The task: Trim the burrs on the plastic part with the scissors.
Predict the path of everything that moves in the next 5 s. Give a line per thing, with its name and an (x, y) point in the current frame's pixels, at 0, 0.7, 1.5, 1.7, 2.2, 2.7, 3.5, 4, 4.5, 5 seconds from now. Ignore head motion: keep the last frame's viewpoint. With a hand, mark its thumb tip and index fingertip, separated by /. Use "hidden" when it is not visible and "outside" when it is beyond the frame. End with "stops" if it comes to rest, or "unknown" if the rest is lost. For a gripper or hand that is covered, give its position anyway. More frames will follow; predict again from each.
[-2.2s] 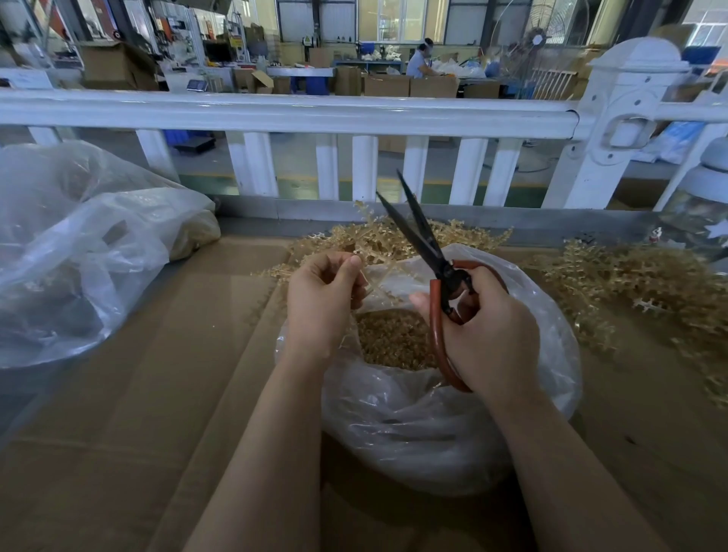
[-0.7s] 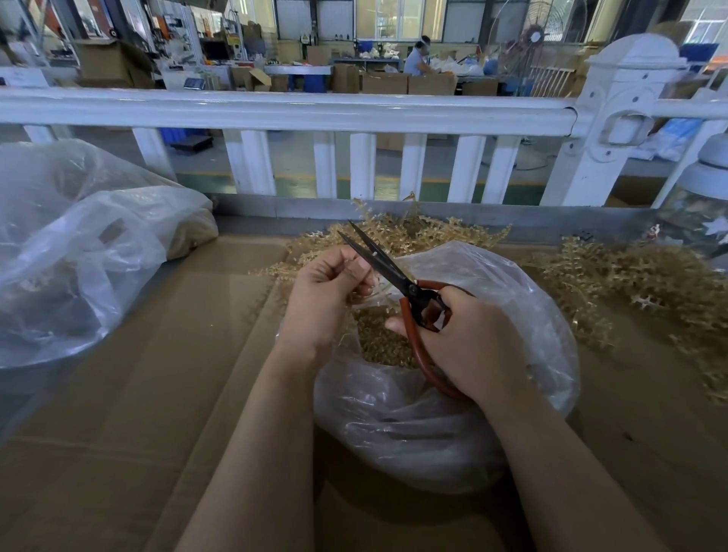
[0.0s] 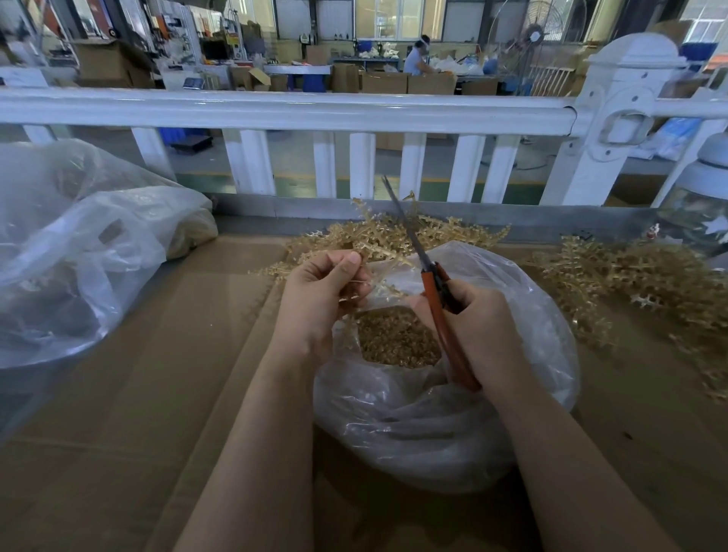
red-handled scissors: (432, 273) (451, 264) (501, 247) (484, 250) (421, 283) (415, 290) stops
gold plastic leaf sprig: (381, 285) (395, 282) (421, 264) (406, 251) (368, 242) (337, 241) (351, 243) (345, 236) (338, 230) (342, 238)
left hand: (355, 258)/(362, 265) (374, 260)/(375, 265) (410, 306)/(417, 315) (394, 284)/(406, 285) (372, 265)/(376, 254) (369, 264)/(371, 254) (367, 264)/(369, 257) (376, 275)/(382, 272) stops
right hand: (406, 295)/(416, 302) (424, 294)/(420, 299) (461, 265)/(460, 271) (449, 264)/(446, 280) (393, 309)/(416, 294) (390, 316)/(426, 311) (390, 317)/(430, 317) stops

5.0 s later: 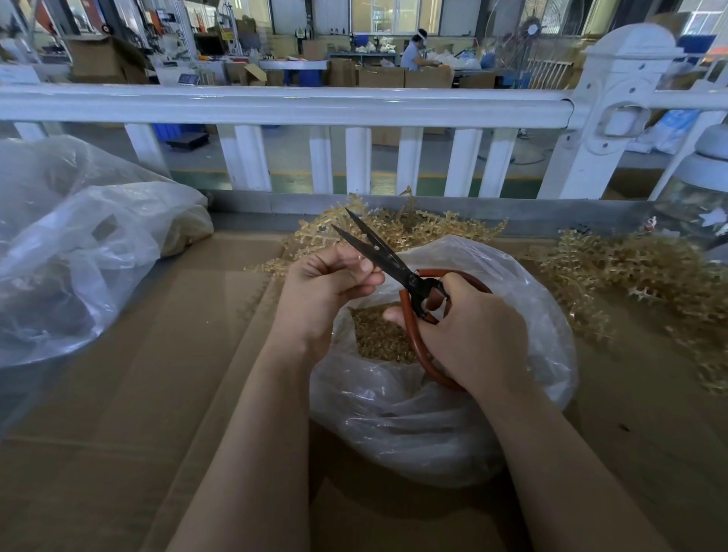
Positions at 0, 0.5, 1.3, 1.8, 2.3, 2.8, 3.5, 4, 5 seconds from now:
red-handled scissors: (414, 282) (415, 284) (416, 285) (419, 283) (418, 283) (416, 283) (430, 265) (417, 274) (413, 283)
gold plastic leaf sprig: (338, 233) (340, 232) (350, 240) (356, 245) (360, 251) (358, 248) (393, 258) (383, 254) (362, 244)
left hand: (368, 272)/(374, 265) (366, 278)/(372, 275) (365, 264)/(373, 261) (360, 255)/(369, 257) (367, 261)/(379, 268) (366, 258)/(374, 265) (396, 279)/(400, 276) (385, 263)/(387, 268) (363, 259)/(369, 262)
right hand: (388, 309)/(431, 310) (391, 307)/(434, 310) (387, 310)/(435, 315) (394, 311)/(434, 309) (393, 308)/(435, 310) (389, 309)/(439, 317) (404, 289)/(410, 296) (393, 295)/(402, 289) (387, 305)/(431, 313)

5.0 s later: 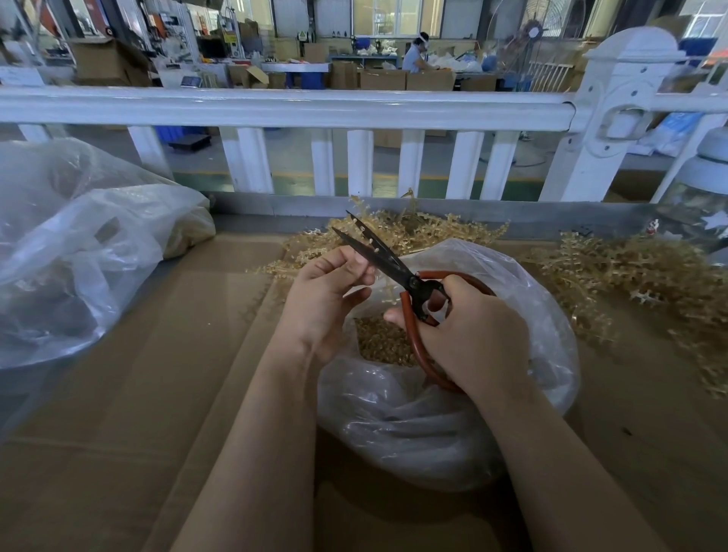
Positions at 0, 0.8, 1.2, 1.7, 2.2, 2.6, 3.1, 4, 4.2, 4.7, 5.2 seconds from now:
red-handled scissors: (414, 285) (414, 283) (415, 283) (418, 282) (417, 285) (412, 290) (432, 274) (419, 287) stops
gold plastic leaf sprig: (364, 246) (366, 251) (367, 252) (369, 255) (372, 264) (372, 272) (371, 272) (380, 286) (381, 288) stops
left hand: (365, 261)/(370, 264) (373, 264)/(380, 264) (372, 270)/(379, 265) (378, 265)/(381, 264) (371, 255)/(368, 253) (367, 264)/(368, 261) (365, 264)/(371, 259) (375, 270)/(381, 261) (377, 270)/(378, 264) (374, 279)/(379, 274) (380, 280)/(383, 276)
right hand: (388, 307)/(433, 315) (390, 306)/(433, 310) (384, 312)/(427, 302) (389, 307)/(440, 316) (391, 308)/(436, 317) (389, 314)/(421, 299) (402, 297)/(439, 297) (395, 310)/(429, 312) (396, 310)/(427, 306) (393, 314)/(428, 308) (399, 304)/(443, 321)

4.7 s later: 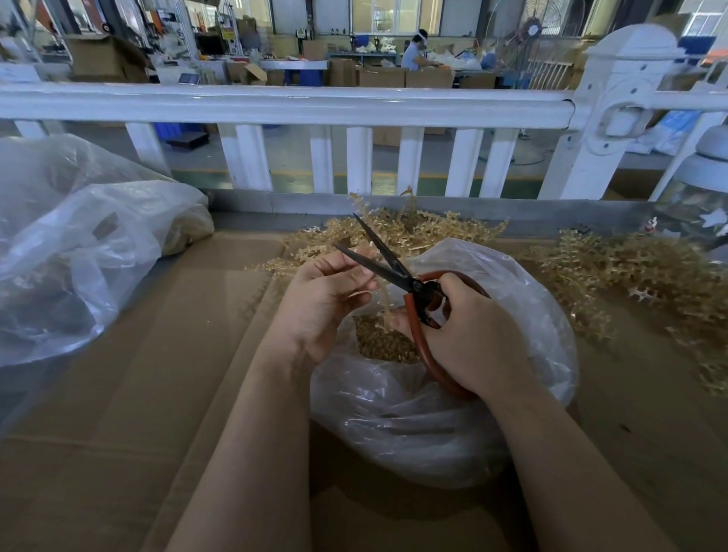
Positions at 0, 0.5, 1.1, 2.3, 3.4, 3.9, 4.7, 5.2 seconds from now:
red-handled scissors: (416, 287) (415, 283) (416, 284) (418, 279) (461, 251) (459, 251) (476, 246) (450, 254)
gold plastic leaf sprig: (380, 288) (381, 290) (382, 289) (376, 285) (391, 280) (350, 242) (419, 308) (408, 273)
left hand: (374, 277)/(379, 271) (380, 278)/(383, 273) (378, 272)/(378, 265) (366, 268)/(370, 261) (402, 311)/(402, 307) (380, 262)/(386, 262) (429, 321)/(428, 285) (411, 281)/(412, 285)
right hand: (393, 312)/(427, 305) (399, 302)/(443, 318) (399, 303)/(445, 323) (394, 301)/(426, 312) (425, 288)/(430, 284) (422, 280)/(426, 278) (433, 279)/(439, 278) (419, 280)/(422, 282)

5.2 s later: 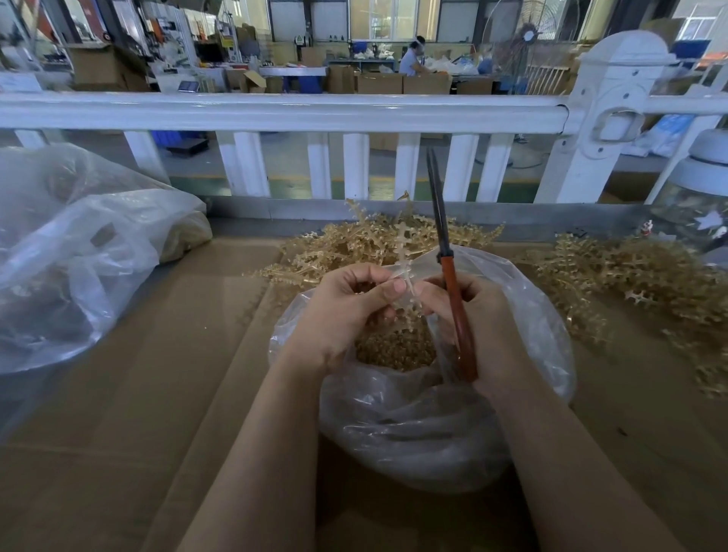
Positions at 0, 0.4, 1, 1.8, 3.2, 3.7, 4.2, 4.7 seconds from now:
red-handled scissors: (446, 259) (446, 257) (438, 266) (411, 294) (412, 294) (412, 294) (413, 293) (417, 291)
gold plastic leaf sprig: (404, 279) (389, 277) (362, 266) (344, 266) stops
left hand: (407, 286)/(407, 290) (418, 305)/(412, 299) (386, 277)/(382, 278) (370, 272)/(366, 268) (376, 283)/(378, 275) (374, 285)/(375, 276) (355, 264)/(363, 263) (352, 257)/(352, 276)
right hand: (415, 285)/(418, 287) (415, 286)/(414, 285) (405, 286)/(420, 298) (383, 325)/(411, 312) (387, 326)/(412, 310) (387, 327)/(414, 315) (388, 322)/(413, 313) (390, 320)/(421, 307)

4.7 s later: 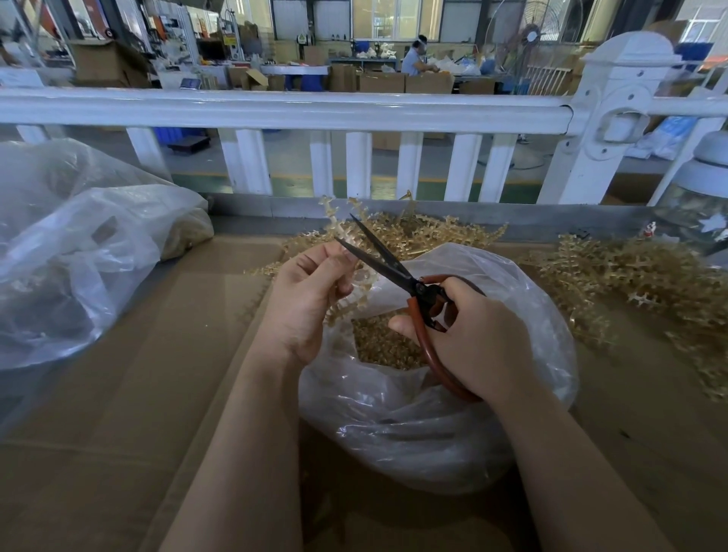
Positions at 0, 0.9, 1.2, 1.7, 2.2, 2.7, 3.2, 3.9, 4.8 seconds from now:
gold plastic leaf sprig: (351, 266) (373, 301) (375, 300) (372, 298) (368, 307) (373, 292) (374, 300) stops
left hand: (354, 256)/(354, 275) (390, 284)/(386, 288) (379, 261)/(379, 271) (379, 278)/(378, 264) (350, 282)/(351, 268) (365, 263)/(362, 271) (364, 275)/(371, 277) (378, 275)/(381, 282) (376, 276)/(377, 276)
right hand: (392, 320)/(423, 307) (395, 311)/(425, 307) (400, 308)/(425, 305) (406, 305)/(423, 308) (400, 307)/(425, 299) (414, 297)/(429, 300) (410, 306)/(440, 317) (409, 306)/(438, 317) (409, 305)/(443, 324)

